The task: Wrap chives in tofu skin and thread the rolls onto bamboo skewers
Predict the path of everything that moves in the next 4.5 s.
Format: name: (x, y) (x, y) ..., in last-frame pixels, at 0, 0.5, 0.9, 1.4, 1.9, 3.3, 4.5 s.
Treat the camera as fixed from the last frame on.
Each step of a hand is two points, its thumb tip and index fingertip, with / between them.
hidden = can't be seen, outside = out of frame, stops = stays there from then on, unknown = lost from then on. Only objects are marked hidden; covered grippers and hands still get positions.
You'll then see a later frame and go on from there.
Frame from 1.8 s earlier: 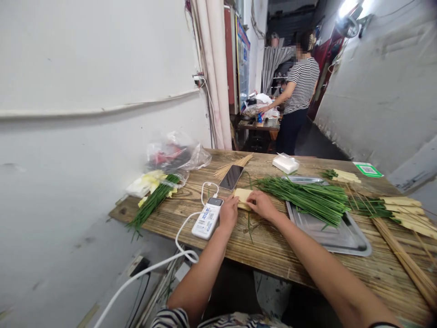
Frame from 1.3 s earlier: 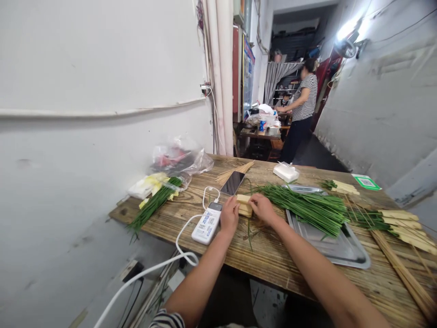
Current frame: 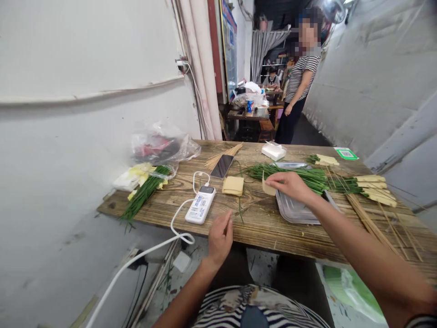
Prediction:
square tofu skin sheet: (268, 185) (263, 217) (261, 224) stops
left hand: (230, 222)/(234, 212) (263, 245)/(265, 227) (254, 241)/(260, 229) (251, 235)/(259, 223) (286, 210)/(293, 199) (317, 189)/(311, 197) (296, 183)/(294, 188)
right hand: (266, 185)/(265, 189) (267, 237)/(260, 229) (303, 212)/(296, 210) (314, 198)/(315, 199) (319, 195)/(321, 198) (320, 194)/(327, 200) (310, 192)/(308, 192)

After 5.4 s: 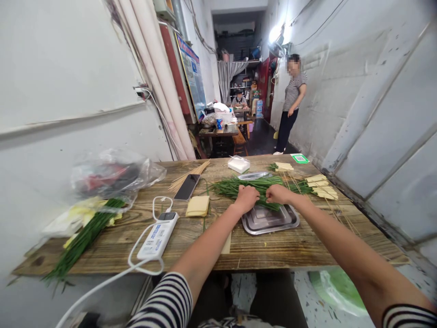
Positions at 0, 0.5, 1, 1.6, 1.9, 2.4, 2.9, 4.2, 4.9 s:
small bunch of chives: hidden hidden hidden hidden (260, 199) (252, 204) (240, 212) (244, 215) (234, 227)
left hand: (258, 198)/(257, 200) (257, 197)/(256, 202) (257, 196)/(256, 201) (246, 186)/(245, 193) (252, 193)/(253, 201) (248, 201)/(251, 205) (242, 199)/(249, 206) (246, 204)/(247, 215) (250, 217)/(244, 227)
right hand: (268, 201)/(267, 200) (268, 201)/(268, 202) (266, 200)/(268, 200) (279, 197)/(278, 188) (264, 198)/(262, 198) (252, 204)/(259, 209) (239, 197)/(244, 202) (248, 197)/(249, 198) (254, 217)/(257, 222)

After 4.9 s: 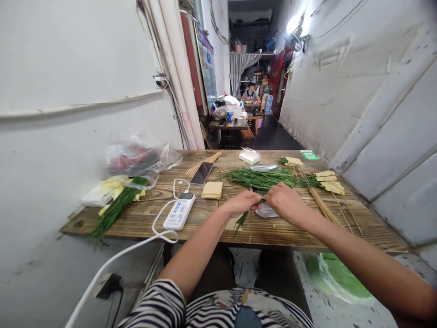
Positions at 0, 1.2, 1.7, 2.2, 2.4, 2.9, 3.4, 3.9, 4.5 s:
small bunch of chives: (250, 207) (253, 191) (247, 200) (231, 223) (227, 223) (231, 220) (232, 223) stops
left hand: (266, 198)/(260, 207) (251, 185)/(258, 190) (249, 190)/(252, 194) (244, 217)/(240, 222) (238, 217)/(238, 224) (230, 222)/(233, 221) (229, 225)/(231, 229) stops
right hand: (268, 200)/(270, 205) (251, 195)/(245, 201) (247, 203)/(246, 204) (243, 219)/(238, 217) (239, 221)/(233, 219) (237, 222)/(232, 221) (236, 227)/(233, 227) (238, 232)/(237, 233) (234, 227)/(237, 229)

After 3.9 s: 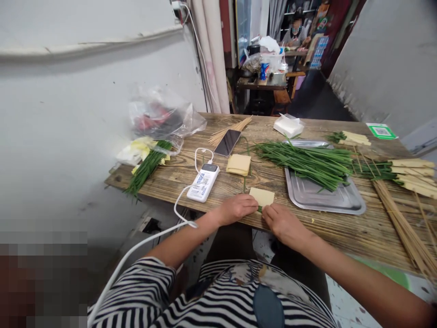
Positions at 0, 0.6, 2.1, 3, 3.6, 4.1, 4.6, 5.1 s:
left hand: (255, 212)/(260, 214) (256, 213)/(258, 212) (257, 213)/(259, 212) (258, 213)/(259, 208) (259, 205)/(258, 208) (259, 206)/(258, 207) (260, 202)/(257, 208) (259, 201)/(259, 202)
right hand: (266, 218)/(264, 218) (262, 213)/(265, 215) (265, 212)/(269, 219) (265, 212)/(267, 216) (267, 205)/(267, 212) (268, 205)/(267, 209) (267, 205)/(265, 209) (264, 210)/(264, 211)

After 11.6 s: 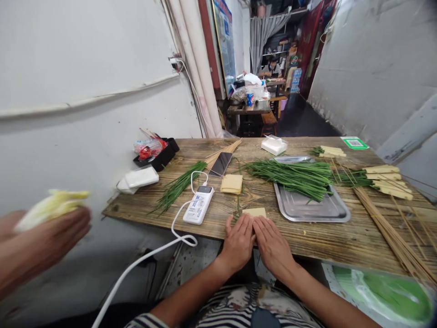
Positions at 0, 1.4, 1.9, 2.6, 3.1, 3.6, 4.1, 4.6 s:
square tofu skin sheet: (254, 214) hidden (252, 209) (253, 210) (252, 207) (254, 206) (261, 206) (254, 204)
left hand: (254, 235)/(256, 220) (255, 222)/(255, 208) (252, 216)/(254, 215) (250, 209)/(256, 210) (248, 205)/(255, 205) (254, 209)/(255, 207) stops
right hand: (260, 238)/(251, 223) (256, 227)/(251, 211) (258, 218)/(252, 214) (258, 209)/(256, 214) (256, 208)/(258, 212) (255, 206)/(258, 211) (270, 209)/(268, 208) (255, 209)/(257, 210)

